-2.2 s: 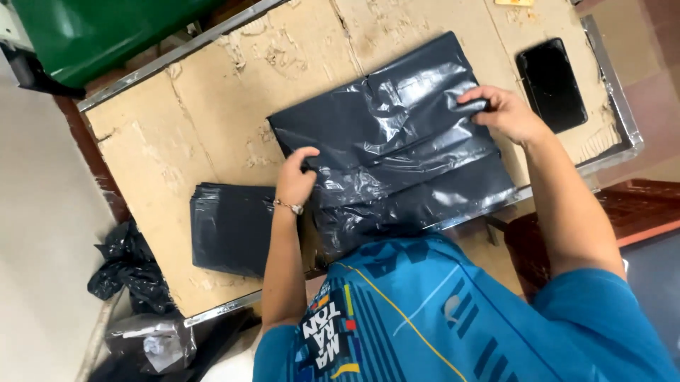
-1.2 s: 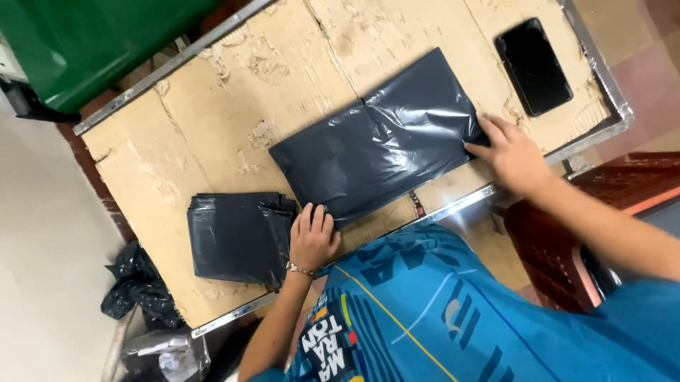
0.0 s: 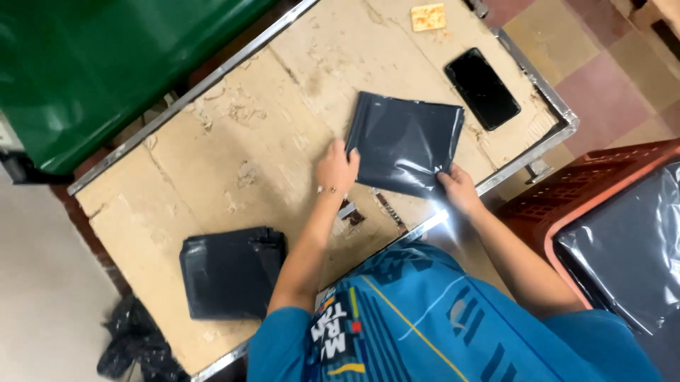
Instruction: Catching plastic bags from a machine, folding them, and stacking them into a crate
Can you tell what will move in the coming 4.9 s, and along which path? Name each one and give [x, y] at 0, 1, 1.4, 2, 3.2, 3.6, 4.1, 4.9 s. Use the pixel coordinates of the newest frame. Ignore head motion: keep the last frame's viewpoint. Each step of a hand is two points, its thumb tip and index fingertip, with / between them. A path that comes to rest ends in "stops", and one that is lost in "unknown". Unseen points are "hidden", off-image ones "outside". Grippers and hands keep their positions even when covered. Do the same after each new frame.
black plastic bag bundle: [406, 143] [238, 262] [226, 277] [238, 300] hidden hidden hidden hidden
black plastic bag bundle: hidden hidden hidden hidden outside outside outside [132, 298]
left hand: [359, 152]/[346, 152] [187, 279]/[179, 278] [192, 279]/[165, 274] [209, 274]/[200, 265] [152, 150]/[165, 150] [88, 152]/[128, 135] [112, 241]/[133, 229] [257, 292]/[222, 279]
right hand: [437, 173]/[434, 167] [278, 254]/[273, 242] [254, 286]/[243, 259] [236, 296]/[228, 252] [322, 81]/[327, 69] outside/[264, 26] [297, 148]/[279, 167] [305, 224]/[305, 210]

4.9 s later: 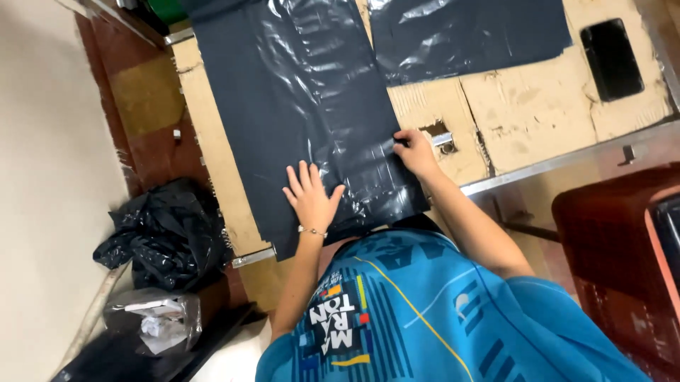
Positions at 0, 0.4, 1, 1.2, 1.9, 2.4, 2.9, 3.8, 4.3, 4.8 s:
black plastic bag bundle: [308, 106] [302, 125] [287, 132] [285, 140] [288, 118] [291, 87] [287, 85] [325, 133] [330, 139] [341, 142]
left hand: [342, 188]/[313, 166] [368, 209]/[343, 174] [272, 223]/[249, 197] [282, 218]/[263, 191] [180, 145]/[201, 139] [229, 97]/[217, 100] [318, 101]/[305, 86] [247, 194]/[238, 179] [261, 206]/[263, 199] [302, 222]/[300, 222]
right hand: [393, 146]/[396, 133] [388, 143]/[393, 130] [370, 96]/[361, 74] [393, 92]/[379, 66] [428, 51]/[418, 47] [343, 38]/[353, 20] [330, 24]/[352, 7] [411, 109]/[396, 93] [408, 129]/[397, 121] [363, 188]/[353, 179]

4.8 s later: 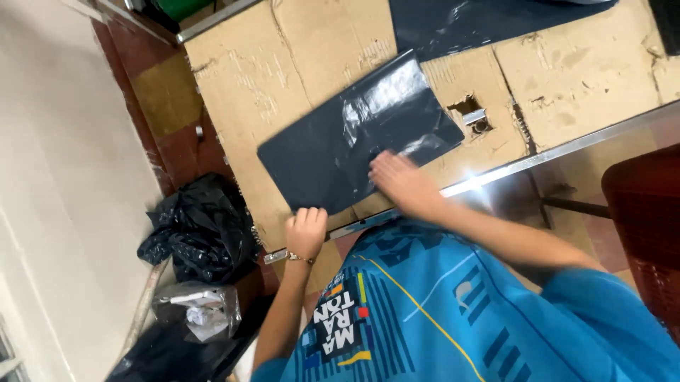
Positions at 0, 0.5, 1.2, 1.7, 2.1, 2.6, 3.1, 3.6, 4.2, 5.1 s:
black plastic bag bundle: [361, 133] [402, 143] [343, 131] [334, 140] stops
black plastic bag bundle: [489, 21] [489, 21] outside outside outside outside outside outside outside [468, 27]
left hand: [326, 217]/[325, 217] [336, 123]/[350, 140] [306, 112]/[291, 102] [530, 2]/[525, 5] [471, 41]/[465, 47] [463, 41]/[462, 45] [454, 72]/[445, 43] [477, 88]/[477, 84] [675, 253]/[619, 244] [400, 26]/[380, 35]
right hand: [387, 179]/[377, 170] [416, 182]/[414, 196] outside outside outside outside outside outside outside outside

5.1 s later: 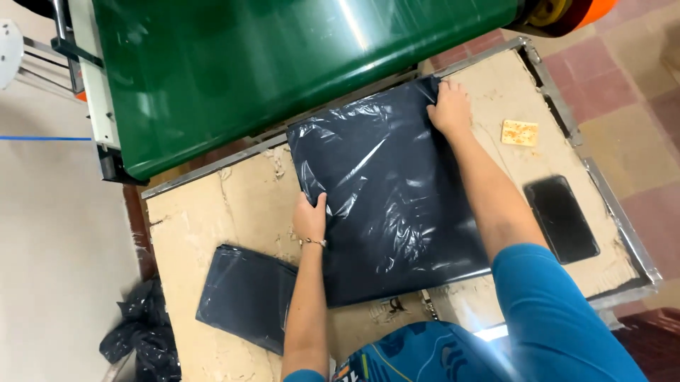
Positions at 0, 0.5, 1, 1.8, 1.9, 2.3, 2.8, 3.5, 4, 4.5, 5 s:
black plastic bag bundle: [388, 191] [390, 193] [414, 237] [431, 243] [437, 257] [460, 245] [463, 244] [272, 296] [260, 301] [282, 339] outside
left hand: [325, 194]/[309, 198] [363, 181]/[373, 181] [310, 204]/[326, 202] [391, 319]/[382, 315] [417, 326]/[405, 317] [399, 202]/[414, 228] [420, 214]/[407, 205] [222, 302]/[209, 299] [244, 295]/[211, 283] [259, 318]/[249, 307] [312, 258]/[310, 251]
right hand: [429, 106]/[440, 89] [432, 111]/[436, 100] [487, 247]/[487, 248] [410, 322]/[403, 285] [413, 324]/[411, 297] [475, 286]/[462, 289] [483, 283]/[474, 277] [321, 303]/[323, 301] [271, 360]/[257, 338] [301, 335]/[311, 293] outside

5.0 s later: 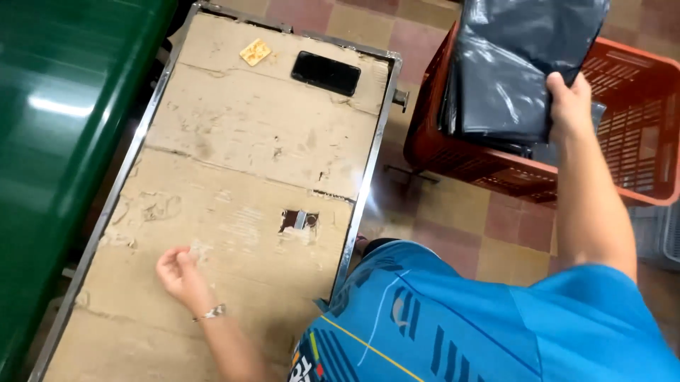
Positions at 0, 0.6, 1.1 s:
black plastic bag bundle: hidden outside [4, 300]
black plastic bag bundle: hidden outside [99, 127]
left hand: [184, 254]/[177, 251] [59, 318]/[93, 289] [105, 369]/[117, 361]
right hand: [546, 80]/[547, 73] [184, 119]/[179, 138] [208, 143]/[217, 151]

